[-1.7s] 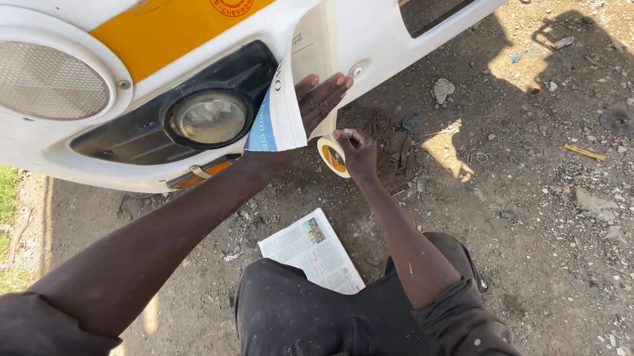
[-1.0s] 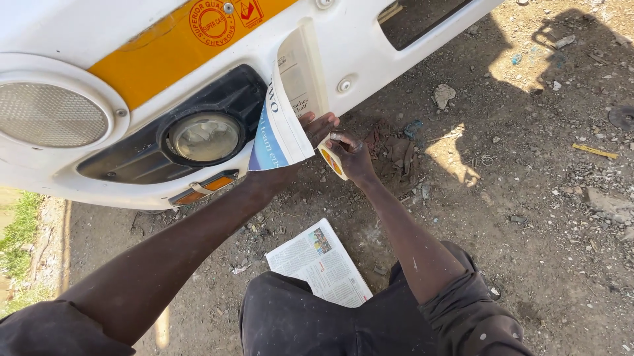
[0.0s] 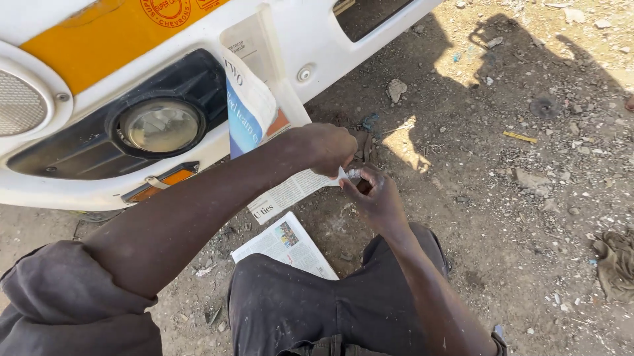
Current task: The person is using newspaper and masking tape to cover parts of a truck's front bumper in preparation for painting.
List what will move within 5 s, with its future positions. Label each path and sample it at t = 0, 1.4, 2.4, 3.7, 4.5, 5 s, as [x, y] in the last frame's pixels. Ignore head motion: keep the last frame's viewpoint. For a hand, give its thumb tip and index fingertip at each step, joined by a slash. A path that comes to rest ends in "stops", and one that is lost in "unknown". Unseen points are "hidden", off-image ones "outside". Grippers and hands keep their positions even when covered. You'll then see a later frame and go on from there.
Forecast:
torn newspaper sheet with blue photo: [266, 124] [308, 233] [154, 213] [173, 191] [185, 266] [181, 256]
roll of masking tape: [354, 180] [480, 236] [281, 196] [231, 207] [229, 198] [225, 176]
left hand: [332, 175]/[337, 172] [307, 184]/[306, 162] [85, 242]/[83, 229] [160, 209]/[156, 185] [170, 165]/[156, 157] [80, 214]/[83, 200]
right hand: [342, 180]/[346, 171] [473, 204]/[467, 134] [234, 154]/[240, 140] [189, 202]/[157, 162] [206, 224]/[200, 224] [199, 176]/[204, 185]

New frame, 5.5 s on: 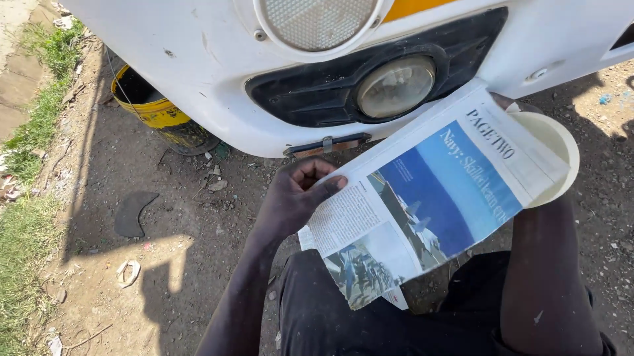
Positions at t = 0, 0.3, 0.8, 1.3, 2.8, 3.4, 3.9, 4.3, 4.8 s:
torn newspaper sheet with blue photo: [421, 193] [411, 191] [382, 166] [361, 182] [359, 176] [358, 171] [359, 165] [360, 176] [326, 181]
roll of masking tape: [543, 158] [547, 161] [522, 154] [498, 157] [501, 144] [489, 146] [468, 151] [479, 165] [371, 224]
left hand: [341, 186]/[341, 181] [342, 181]/[339, 177] [297, 158]/[293, 150] [284, 151]/[278, 150] [278, 145]/[274, 145] [282, 138]/[274, 137] [287, 135]/[272, 141] [285, 140]/[277, 145] [278, 155]/[274, 159]
right hand: [491, 137]/[456, 116] [527, 91]/[498, 97] [480, 106]/[484, 107] [459, 113]/[462, 104] [461, 107]/[469, 90] [455, 98]/[469, 106] [463, 93]/[475, 89] [464, 98]/[474, 97] [345, 178]/[328, 154]

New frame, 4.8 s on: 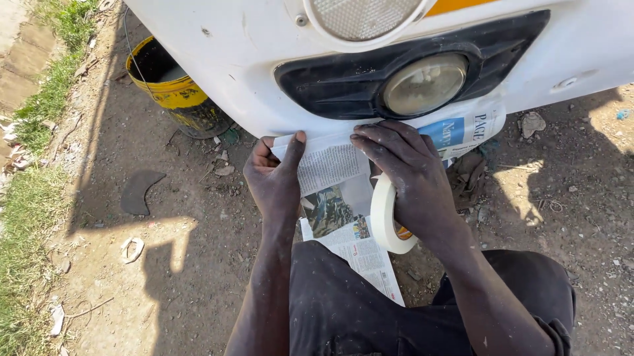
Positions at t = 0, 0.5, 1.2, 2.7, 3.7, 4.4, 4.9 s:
torn newspaper sheet with blue photo: [347, 168] [345, 172] [347, 169] [340, 167] [344, 166] [384, 175] [368, 179]
roll of masking tape: [392, 214] [385, 216] [382, 217] [374, 232] [375, 232] [576, 191] [548, 205]
left hand: [299, 140]/[293, 144] [299, 138]/[292, 140] [298, 137]/[291, 137] [302, 118]/[299, 137] [300, 122]/[299, 112] [242, 157]/[282, 124] [307, 158]/[326, 138]
right hand: [367, 166]/[352, 140] [364, 174]/[351, 145] [362, 171]/[352, 139] [360, 178]/[350, 141] [366, 181]/[352, 142] [562, 132]/[548, 104] [517, 167]/[478, 163]

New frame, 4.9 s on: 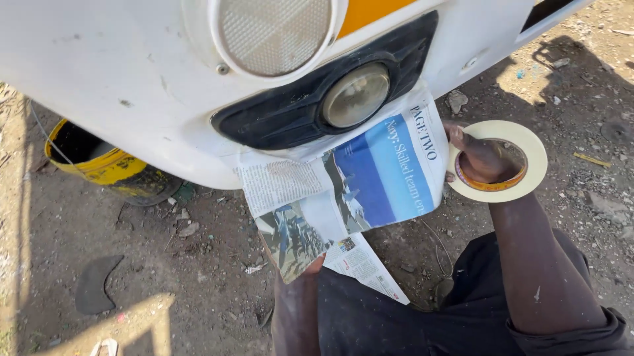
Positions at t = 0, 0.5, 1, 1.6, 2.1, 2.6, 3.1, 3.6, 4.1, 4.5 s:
torn newspaper sheet with blue photo: [337, 188] [354, 149] [346, 92] [445, 96] [446, 132] [462, 104] [459, 108] [446, 95] [428, 92] [429, 97]
roll of masking tape: [495, 161] [539, 126] [477, 157] [471, 153] [463, 152] [460, 155] [464, 147] [449, 147] [441, 146] [452, 143]
left hand: [271, 186]/[284, 161] [353, 188]/[386, 135] [364, 145]/[355, 109] [459, 96]/outside [445, 133]/[461, 117] [469, 98]/[474, 111] [478, 120]/[479, 111] [458, 102]/[503, 36] [452, 97]/[446, 46] [464, 41]/[454, 34]
right hand: [460, 136]/[426, 142] [494, 67]/[458, 58] [451, 105]/[471, 87] [468, 104]/[474, 81] [456, 99]/[460, 83] [439, 108]/[446, 88] [453, 104]/[444, 84] [429, 98]/[432, 88] [426, 95]/[428, 88] [434, 100]/[432, 87]

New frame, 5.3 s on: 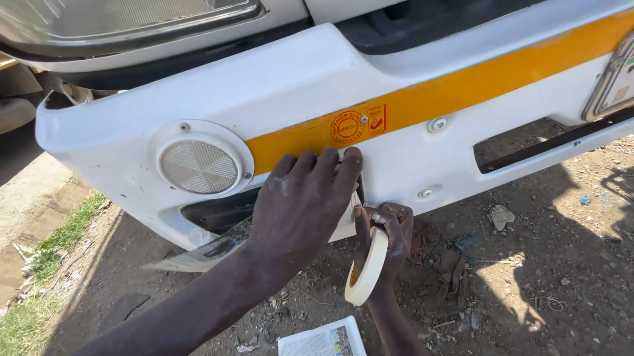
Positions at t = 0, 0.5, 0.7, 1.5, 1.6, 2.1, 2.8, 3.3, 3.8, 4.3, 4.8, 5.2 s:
torn newspaper sheet with blue photo: [233, 242] [338, 190] [264, 189] [269, 203] [268, 206] [277, 214] [275, 222] [287, 208] [290, 203] [288, 210] [302, 207] [299, 205]
roll of masking tape: [367, 266] [372, 247] [376, 240] [386, 254] [396, 260] [396, 273] [388, 272] [404, 266] [402, 233] [394, 277] [383, 240] [376, 239]
left hand: [337, 180]/[340, 150] [346, 169]/[354, 148] [348, 160]/[363, 145] [360, 178]/[370, 155] [355, 187]/[373, 159] [356, 191]/[370, 161] [359, 200]/[373, 174] [387, 228]/[363, 196] [402, 238]/[384, 228] [365, 190]/[367, 182] [360, 173]/[366, 173] [358, 169]/[365, 176]
right hand: [356, 211]/[363, 218] [357, 197]/[365, 195] [359, 195]/[367, 194] [369, 198]/[375, 194] [377, 202]/[380, 194] [378, 218]/[382, 209] [375, 212]/[383, 205] [410, 255]/[398, 213] [384, 245]/[394, 214] [391, 238]/[378, 242] [380, 214]/[377, 226] [375, 213]/[371, 225]

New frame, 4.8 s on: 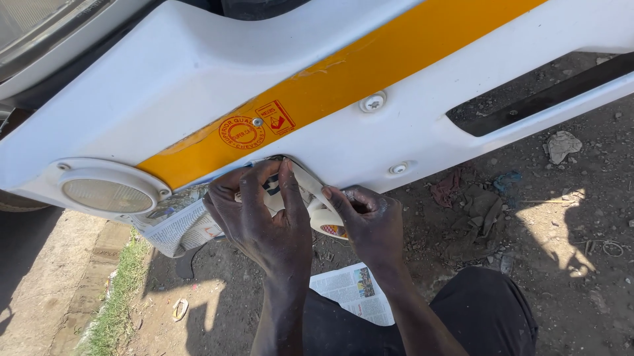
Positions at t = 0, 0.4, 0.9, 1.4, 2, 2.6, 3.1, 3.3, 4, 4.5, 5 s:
torn newspaper sheet with blue photo: [198, 218] [190, 219] [185, 224] [173, 231] [203, 225] [213, 226] [210, 219] [213, 223] [228, 227] [227, 220] [230, 225]
roll of masking tape: [332, 220] [323, 220] [319, 225] [327, 227] [341, 241] [324, 237] [322, 236] [318, 239] [305, 261] [317, 288] [316, 245]
left hand: [276, 163]/[278, 164] [272, 159]/[274, 170] [255, 173]/[267, 165] [262, 187]/[285, 163] [268, 228]/[299, 198] [272, 227]/[309, 198] [276, 229]/[303, 199] [278, 232]/[309, 204] [272, 227]/[305, 201] [278, 236]/[313, 201] [259, 275]/[255, 249]
right hand: [326, 194]/[330, 203] [318, 194]/[322, 204] [314, 196]/[317, 207] [319, 195]/[325, 202] [332, 208]/[333, 205] [323, 212]/[329, 211] [323, 208]/[334, 229] [324, 208]/[335, 230] [319, 216]/[314, 226] [316, 259]/[314, 258] [323, 236]/[324, 196]

